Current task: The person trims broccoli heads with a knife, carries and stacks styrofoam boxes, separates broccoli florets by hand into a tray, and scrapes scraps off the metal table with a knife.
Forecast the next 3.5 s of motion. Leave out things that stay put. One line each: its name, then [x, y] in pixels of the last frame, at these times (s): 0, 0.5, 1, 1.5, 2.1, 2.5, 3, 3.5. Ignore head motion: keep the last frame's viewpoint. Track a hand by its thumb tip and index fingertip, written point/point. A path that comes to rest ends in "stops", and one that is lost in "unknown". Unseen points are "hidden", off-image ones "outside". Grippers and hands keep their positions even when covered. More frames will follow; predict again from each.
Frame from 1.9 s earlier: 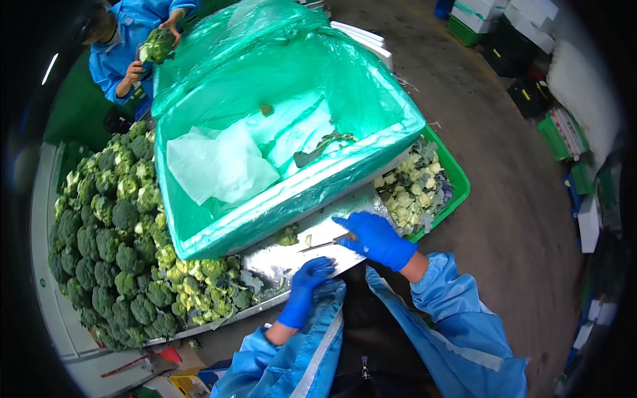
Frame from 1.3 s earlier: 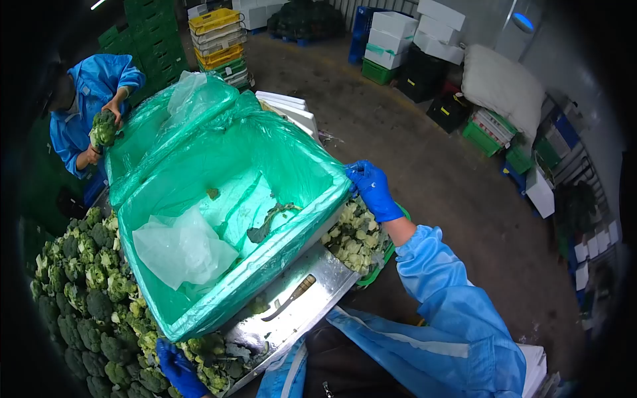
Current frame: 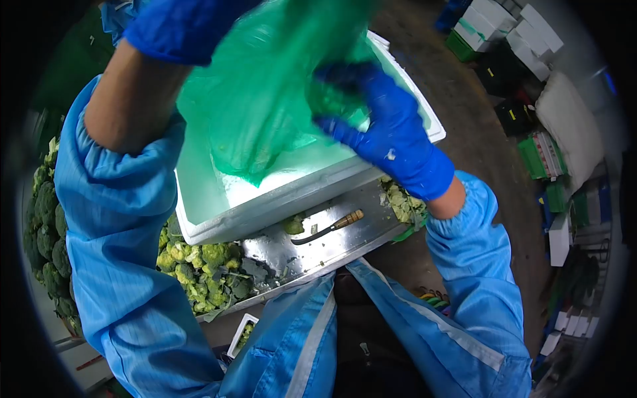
white styrofoam box: [299, 154] [295, 147] [312, 141] [433, 139] [485, 115] [501, 89] [494, 56] [478, 14]
green plastic liner bag: [274, 85] [307, 96] [339, 73] [467, 103] [519, 105] [533, 86] [520, 53] [502, 14]
left hand: outside [240, 256]/[233, 228] [360, 216]/[362, 204] unknown
right hand: [321, 128]/[330, 83] [329, 195]/[339, 166] [342, 174]/[358, 142] [495, 199]/[503, 179] [553, 147]/[555, 144] [554, 105]/[556, 105] [542, 65]/[541, 65] [523, 25]/[523, 23]

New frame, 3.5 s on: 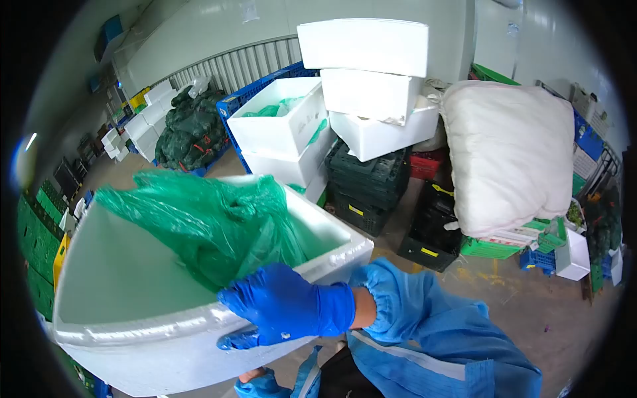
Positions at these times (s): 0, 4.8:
white styrofoam box: [199, 289] [255, 38]
green plastic liner bag: [219, 224] [287, 94]
left hand: [253, 340]/[260, 333] [216, 89]/[224, 89]
right hand: [234, 343]/[234, 302] [299, 11]/[300, 13]

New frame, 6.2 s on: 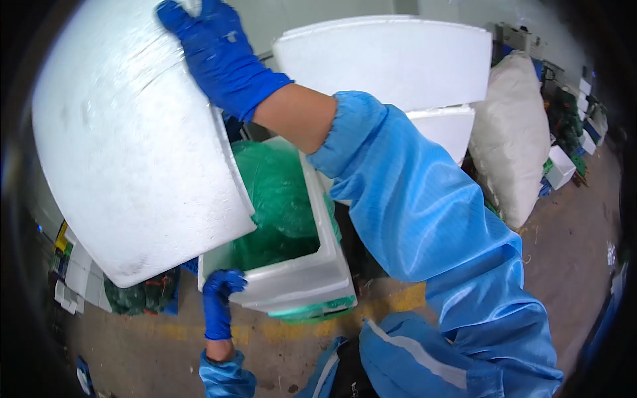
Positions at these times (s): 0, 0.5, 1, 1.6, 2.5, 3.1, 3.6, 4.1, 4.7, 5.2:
white styrofoam box: [139, 139] hidden hidden outside hidden hidden hidden hidden hidden hidden

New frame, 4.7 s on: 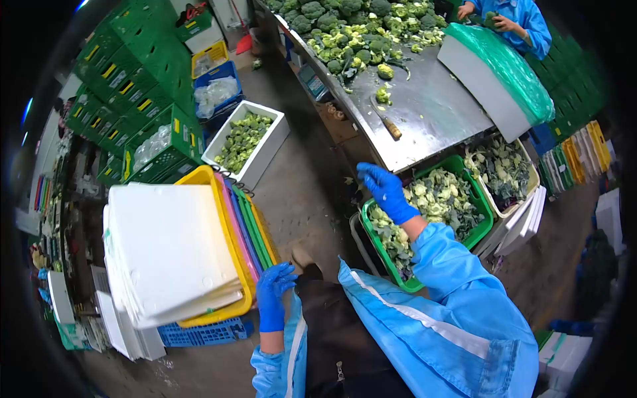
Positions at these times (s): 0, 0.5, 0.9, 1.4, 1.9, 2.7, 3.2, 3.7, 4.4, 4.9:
small broccoli floret: [382, 97] [382, 97] [379, 82] hidden hidden hidden hidden hidden hidden hidden
bunch of broccoli florets: hidden [344, 65] [344, 65] [341, 57] [340, 51] [338, 34] [256, 47] [223, 81] hidden hidden
left hand: [274, 272]/[284, 265] [247, 124]/[255, 125] [270, 73]/[273, 73] [324, 56]/[333, 33] [330, 47]/[337, 32] [326, 31]/[337, 23] [251, 49]/[246, 48] [220, 107]/[212, 104] [334, 39]/[340, 22] [342, 40]/[346, 20]
right hand: [366, 180]/[363, 168] [371, 100]/[380, 79] [371, 83]/[378, 77] [334, 58]/[361, 50] [331, 52]/[357, 47] [329, 36]/[357, 33] [256, 50]/[268, 41] [226, 85]/[233, 79] [376, 52]/[398, 43] [350, 44]/[370, 30]

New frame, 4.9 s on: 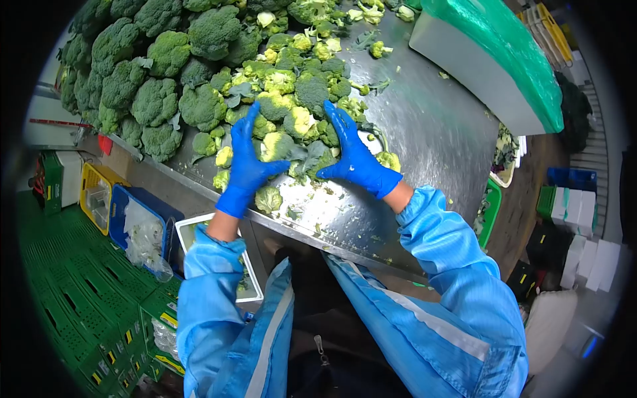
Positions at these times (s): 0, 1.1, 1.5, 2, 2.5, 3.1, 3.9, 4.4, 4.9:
bunch of broccoli florets: [294, 134] [297, 157] [297, 142] [167, 303] [199, 284] hidden hidden hidden hidden
bunch of broccoli florets: hidden hidden hidden [257, 172] [257, 172] [257, 172] [275, 166] [247, 194] [185, 285]
left hand: [288, 164]/[252, 104] [301, 186]/[302, 133] [291, 173]/[294, 134] [172, 316]/[152, 292] [198, 301]/[186, 290] [213, 191]/[189, 134] [260, 192]/[247, 135] [218, 228]/[214, 167] [175, 303]/[167, 285]
right hand: [318, 175]/[328, 105] [303, 196]/[311, 141] [301, 192]/[310, 129] [186, 314]/[146, 293] [234, 300]/[218, 286] [293, 209]/[298, 145] [290, 201]/[295, 137] [257, 243]/[252, 172] [200, 299]/[169, 269]

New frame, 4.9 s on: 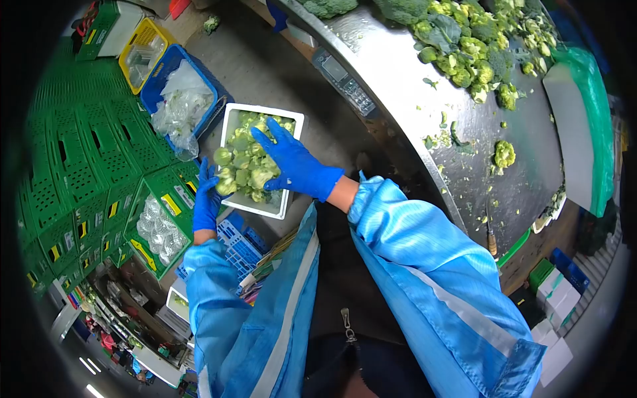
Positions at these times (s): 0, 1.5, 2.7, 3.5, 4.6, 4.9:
bunch of broccoli florets: [458, 55] [461, 71] [250, 164] [256, 185] hidden hidden
broccoli leaf and stem scraps: hidden [457, 141] [457, 141] [457, 141] [457, 141] [459, 125]
left hand: [218, 181]/[210, 158] [463, 93]/[472, 44] [231, 168]/[220, 134] [273, 167]/[273, 167] [297, 127]/[295, 117] [297, 101]/[292, 88]
right hand: [272, 186]/[258, 129] [473, 102]/[500, 67] [250, 177]/[260, 139] [274, 191]/[272, 196] [352, 154]/[350, 139] [449, 134]/[456, 108]

